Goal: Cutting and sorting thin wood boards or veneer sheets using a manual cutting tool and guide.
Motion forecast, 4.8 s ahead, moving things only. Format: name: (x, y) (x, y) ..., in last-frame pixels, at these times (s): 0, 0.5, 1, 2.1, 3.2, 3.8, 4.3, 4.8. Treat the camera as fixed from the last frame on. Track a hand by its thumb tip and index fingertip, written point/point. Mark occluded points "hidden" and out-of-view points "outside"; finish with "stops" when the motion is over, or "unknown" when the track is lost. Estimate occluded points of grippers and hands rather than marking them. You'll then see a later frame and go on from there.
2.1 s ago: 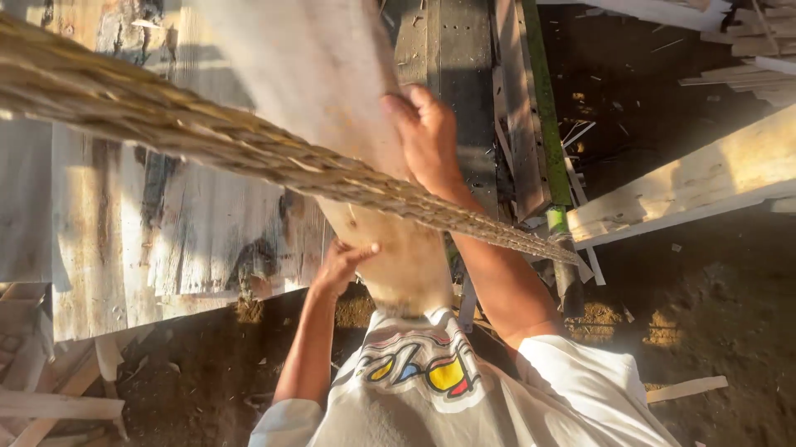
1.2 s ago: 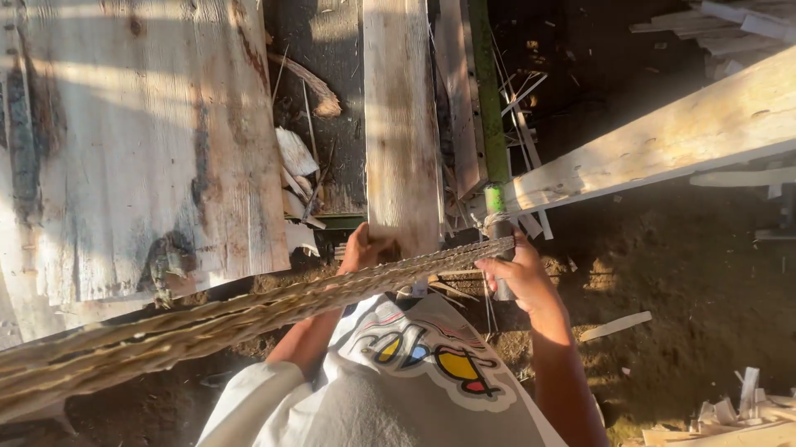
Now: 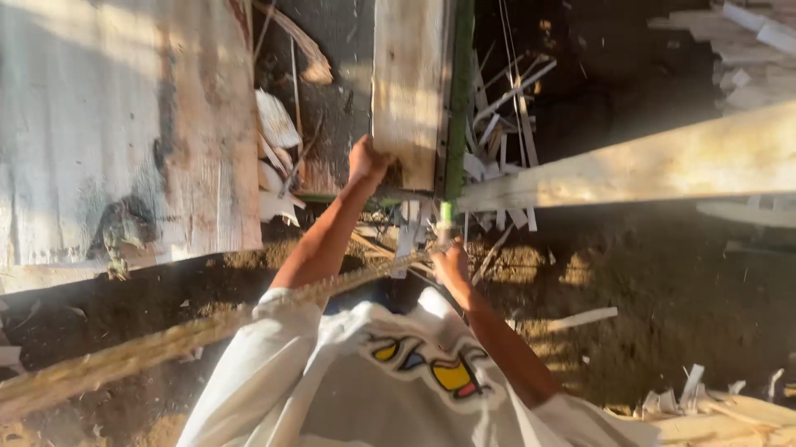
narrow veneer strip: (408, 89) (372, 116) (372, 151) (120, 263) outside outside outside outside
green cutter lever with blade: (458, 112) (463, 108) (437, 17) stops
left hand: (394, 158)/(384, 147) (350, 217)/(346, 209) (358, 229)/(361, 217) (208, 264)/(208, 242) (31, 287)/(21, 260) outside outside (1, 324)/outside
right hand: (437, 259)/(451, 244) (445, 253)/(459, 234) (438, 252)/(432, 234) (318, 289)/(322, 275) (141, 274)/(124, 248) (118, 317)/(84, 292) outside (138, 312)/(136, 299)

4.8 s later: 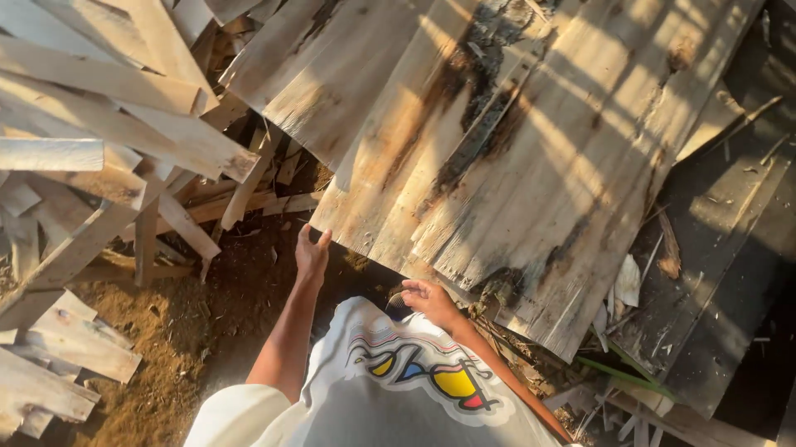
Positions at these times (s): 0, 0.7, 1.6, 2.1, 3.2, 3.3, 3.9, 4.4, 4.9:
wide veneer sheet with dark notched end: (578, 174) (578, 174) (578, 174) (578, 174) (578, 174) (578, 174) (578, 174) (555, 174) (532, 177)
wide veneer sheet with black bark patches: (417, 124) (413, 103) (423, 100) stops
left hand: (331, 232)/(309, 224) (318, 182)/(309, 190) (324, 172)/(347, 188) (404, 220)/(405, 222) (404, 222)/(410, 227) (403, 222)/(410, 225) (403, 214)/(398, 210) (435, 202)/(432, 211) (407, 214)/(408, 221)
right hand: (405, 298)/(401, 285) (389, 263)/(406, 248) (378, 303)/(373, 287) (423, 358)/(431, 342) (455, 254)/(463, 239) (460, 252)/(467, 239) (466, 246)/(470, 239) (460, 263)/(490, 252) (500, 325)/(522, 341)

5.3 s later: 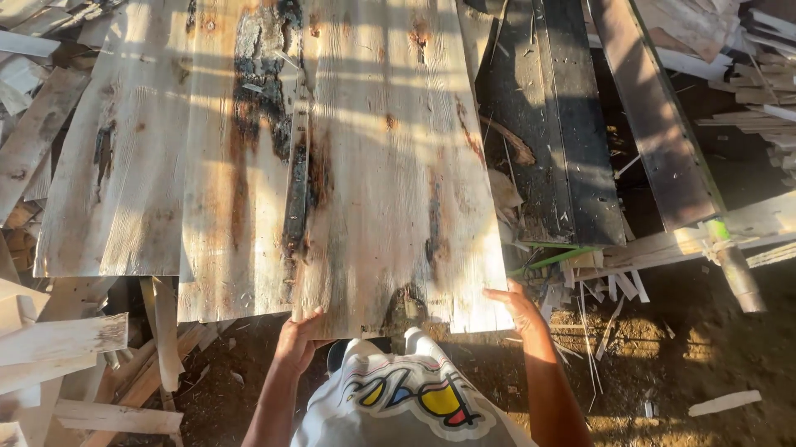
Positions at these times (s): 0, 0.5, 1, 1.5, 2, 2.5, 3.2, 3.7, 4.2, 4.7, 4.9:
wide veneer sheet with dark notched end: (398, 174) (490, 165) (405, 186) (383, 187) (394, 196) (391, 205) (345, 201) (337, 190) (390, 183) (380, 179) (352, 183)
left hand: (317, 308)/(325, 305) (405, 288)/(414, 286) (342, 278)/(359, 278) (298, 265)/(298, 262) (310, 268)/(309, 253) (308, 270)/(302, 261) (200, 297)/(271, 236) (271, 254)/(268, 236) (304, 237)/(334, 231) (327, 251)/(286, 220) (406, 245)/(396, 231)
right hand: (483, 291)/(508, 279) (550, 248)/(538, 218) (334, 282)/(334, 251) (482, 305)/(492, 295) (471, 305)/(476, 296) (463, 301)/(487, 300) (488, 242)/(464, 230) (452, 266)/(448, 264) (462, 290)/(461, 283) (446, 298)/(466, 278) (397, 306)/(410, 276)

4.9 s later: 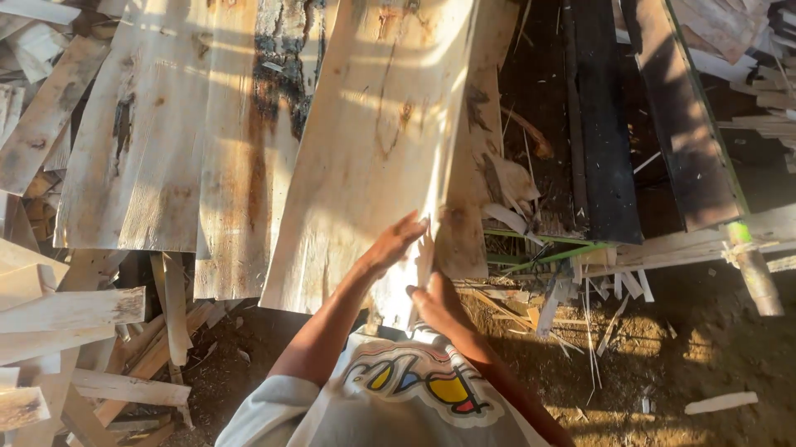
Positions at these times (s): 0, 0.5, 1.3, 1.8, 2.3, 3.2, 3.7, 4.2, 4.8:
wide veneer sheet with dark notched end: (373, 161) (368, 166) (405, 178) (365, 175) (174, 173) (199, 183) stops
wide veneer sheet with black bark patches: (246, 155) (246, 155) (246, 155) (246, 155) (246, 155) (411, 172) (455, 175) (500, 167) (483, 166)
left hand: (425, 226)/(414, 213) (412, 230)/(416, 216) (309, 236)/(283, 222) (262, 243)/(245, 231) (156, 233)/(120, 212) (353, 280)/(362, 280) (383, 278)/(389, 276) (436, 267)/(442, 264) (421, 285)/(437, 294)
right hand: (413, 288)/(427, 259) (398, 280)/(422, 247) (456, 307)/(450, 306) (433, 311)/(424, 311) (392, 265)/(407, 247) (498, 260)/(503, 261) (525, 249)/(529, 248) (607, 225)/(618, 244) (594, 281)/(590, 276)

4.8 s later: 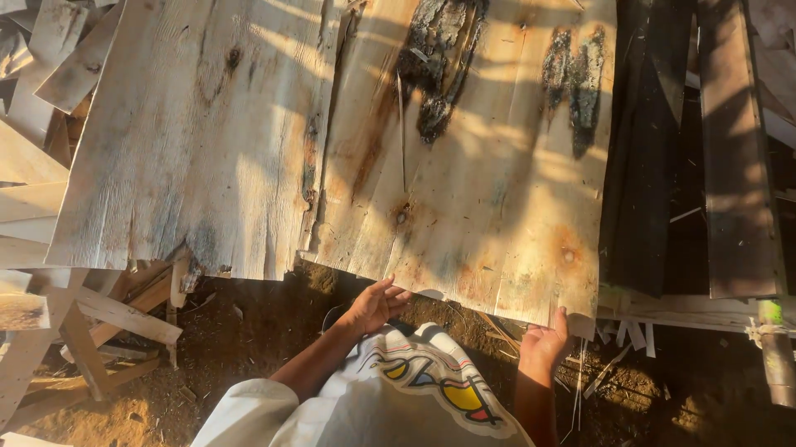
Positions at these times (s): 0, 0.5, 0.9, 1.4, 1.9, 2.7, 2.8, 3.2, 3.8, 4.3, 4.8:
green cutter lever with blade: (743, 161) (743, 161) (743, 161) (743, 161) (743, 161) (743, 161) (743, 161) (743, 161) outside outside outside
wide veneer sheet with black bark patches: (466, 161) (456, 158) (447, 156) (521, 176) (605, 222) (604, 244) (604, 246) (650, 256) (652, 256) (620, 245) (566, 234)
left hand: (394, 277)/(408, 291) (354, 264)/(353, 255) (357, 264)/(349, 255) (397, 255)/(393, 255) (452, 281)/(451, 282) (482, 337)/(482, 343) (488, 337)/(495, 343) (503, 334)/(499, 329) (518, 335)/(507, 317) (525, 323)/(513, 308) (512, 303)/(511, 303)
right hand: (564, 310)/(562, 305) (515, 305)/(515, 301) (504, 307)/(500, 305) (570, 298)/(567, 297) (617, 342)/(614, 340) (602, 368)/(593, 367) (599, 366)/(588, 368) (600, 366)/(593, 364) (722, 368)/(713, 342) (717, 372)/(717, 343) (687, 371)/(691, 353)

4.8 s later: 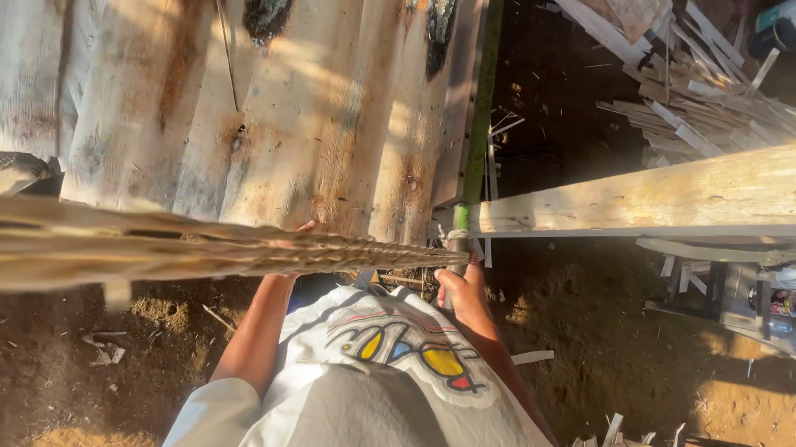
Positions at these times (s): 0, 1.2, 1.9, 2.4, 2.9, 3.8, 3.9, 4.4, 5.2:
green cutter lever with blade: (479, 112) (453, 129) (462, 137) (459, 140) (473, 117) (479, 105) (477, 104) (477, 91) (479, 91)
wide veneer sheet with black bark patches: (261, 124) (262, 104) (276, 77) (267, 87) (257, 77) (272, 91) (271, 90) (284, 93) (279, 129)
left hand: (304, 224)/(308, 225) (316, 194)/(321, 197) (290, 181)/(297, 186) (292, 178)/(285, 185) (293, 183)/(298, 184) (312, 185)/(318, 184) (312, 185)/(318, 186) (314, 202)/(321, 203) (256, 262)/(268, 254)
right hand: (437, 270)/(447, 252) (415, 262)/(426, 253) (435, 249)/(445, 227) (435, 253)/(445, 225) (452, 253)/(450, 235) (459, 247)/(458, 242) (459, 246)/(457, 241) (457, 248)/(458, 241) (455, 252)/(458, 236)

